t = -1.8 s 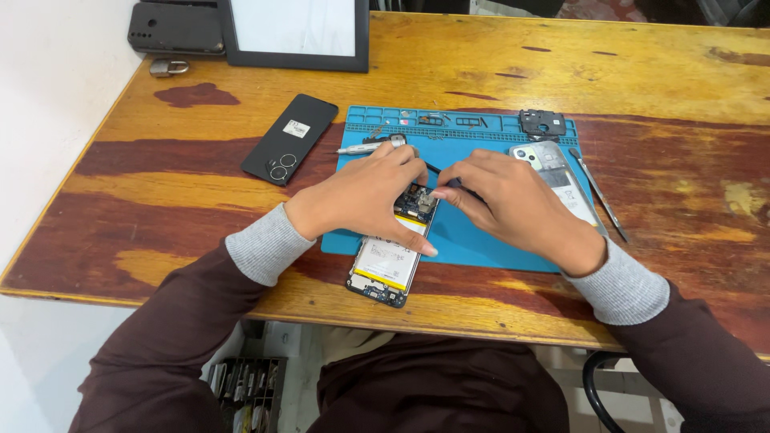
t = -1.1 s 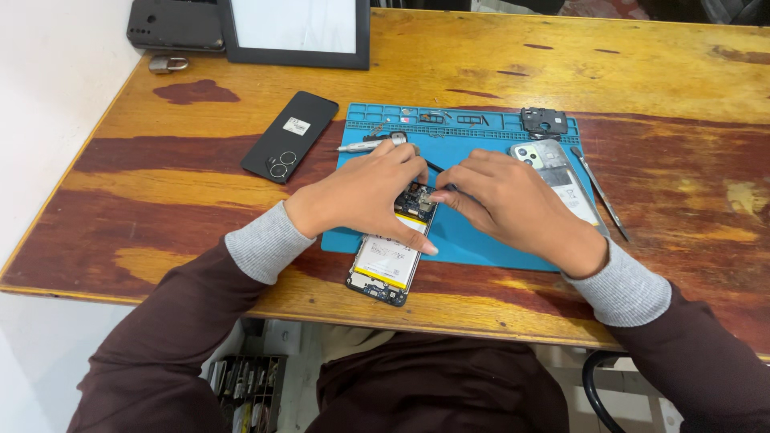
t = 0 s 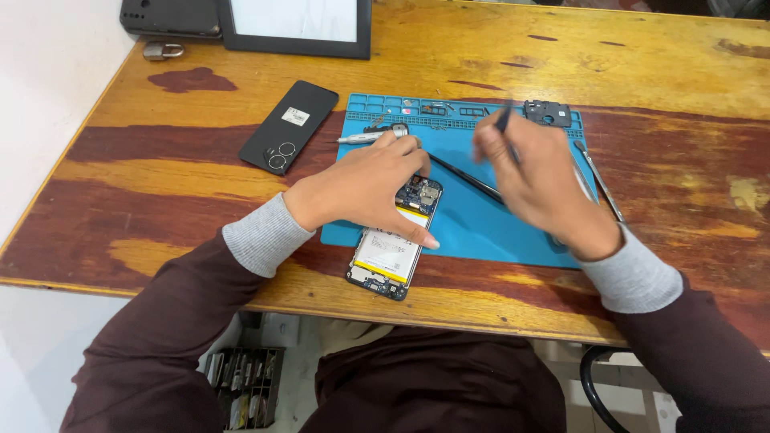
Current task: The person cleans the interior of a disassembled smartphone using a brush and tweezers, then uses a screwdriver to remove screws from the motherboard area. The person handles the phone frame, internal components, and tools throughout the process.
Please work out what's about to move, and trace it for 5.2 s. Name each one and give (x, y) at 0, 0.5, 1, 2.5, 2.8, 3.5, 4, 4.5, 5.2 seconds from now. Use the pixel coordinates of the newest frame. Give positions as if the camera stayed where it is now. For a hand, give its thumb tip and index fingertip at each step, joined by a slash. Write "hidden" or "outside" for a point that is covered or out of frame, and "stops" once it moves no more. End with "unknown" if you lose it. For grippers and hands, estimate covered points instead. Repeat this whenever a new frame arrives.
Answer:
opened smartphone frame with battery: (393, 238) (393, 236) (395, 232) (397, 183) (398, 167) (396, 177) (398, 165) (395, 157) (397, 166)
metal pry tool with blue grip: (508, 135) (513, 152) (504, 162) (511, 135) (485, 140) (484, 145) (470, 177) (500, 150) (534, 137)
blue phone motherboard: (417, 194) (417, 194) (417, 194) (426, 159) (419, 136) (427, 147) (424, 135) (412, 115) (410, 119)
left hand: (427, 251)/(417, 179) (427, 249)/(404, 163) (425, 237)/(383, 189) (425, 199)/(408, 143) (425, 182)/(431, 147) (426, 178)/(444, 144) (413, 166)/(430, 125) (419, 128)/(436, 132) (419, 127)/(432, 134)
right hand: (478, 127)/(478, 140) (502, 125)/(463, 142) (519, 109)/(471, 129) (493, 134)/(476, 132) (463, 151)/(450, 146) (459, 155)/(454, 150) (465, 149)/(436, 142) (494, 139)/(477, 116) (502, 127)/(493, 104)

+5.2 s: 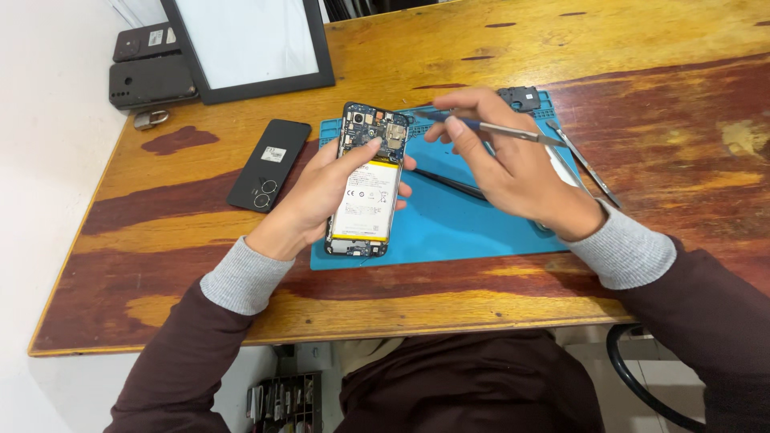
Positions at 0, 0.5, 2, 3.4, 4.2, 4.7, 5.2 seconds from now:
opened smartphone frame with battery: (367, 180) (368, 182) (371, 189) (371, 188) (374, 193) (377, 204) (372, 222)
metal pry tool with blue grip: (487, 127) (478, 138) (497, 91) (496, 96) (495, 105) (500, 159) (522, 130)
blue phone motherboard: (375, 132) (378, 132) (384, 141) (385, 141) (390, 145) (397, 157) (415, 125)
left hand: (377, 140)/(396, 142) (380, 141)/(398, 143) (391, 154)/(408, 152) (393, 155)/(407, 155) (396, 164)/(407, 155) (404, 181)/(418, 168) (405, 208)/(415, 203)
right hand: (452, 125)/(441, 104) (442, 138)/(436, 122) (479, 89)/(458, 107) (461, 102)/(445, 113) (448, 125)/(435, 127) (428, 161)/(435, 150) (449, 124)/(461, 117)

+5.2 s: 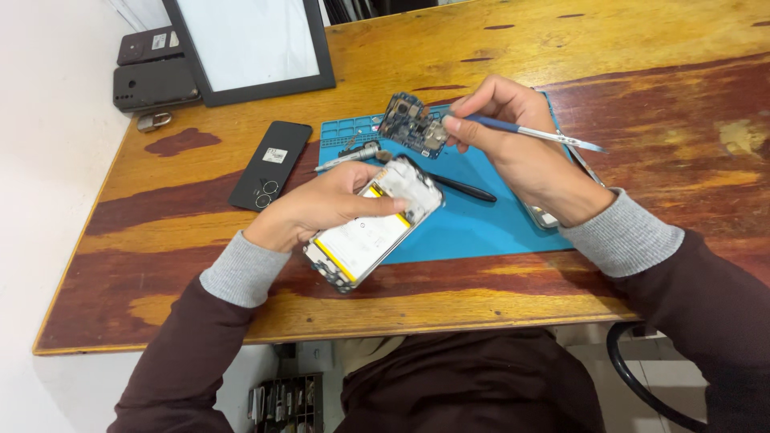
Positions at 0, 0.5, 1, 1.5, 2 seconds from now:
metal pry tool with blue grip: (522, 130) (520, 127) (515, 130) (504, 141) hidden
blue phone motherboard: (415, 125) (418, 126) (423, 128) (411, 171) (381, 142)
left hand: (406, 209)/(415, 203) (404, 217)/(399, 181) (410, 230)/(413, 189) (408, 199)/(414, 145) (385, 130)/(405, 141)
right hand: (449, 125)/(461, 117) (452, 120)/(460, 115) (450, 121)/(461, 117) (436, 152)/(442, 147) (496, 112)/(537, 139)

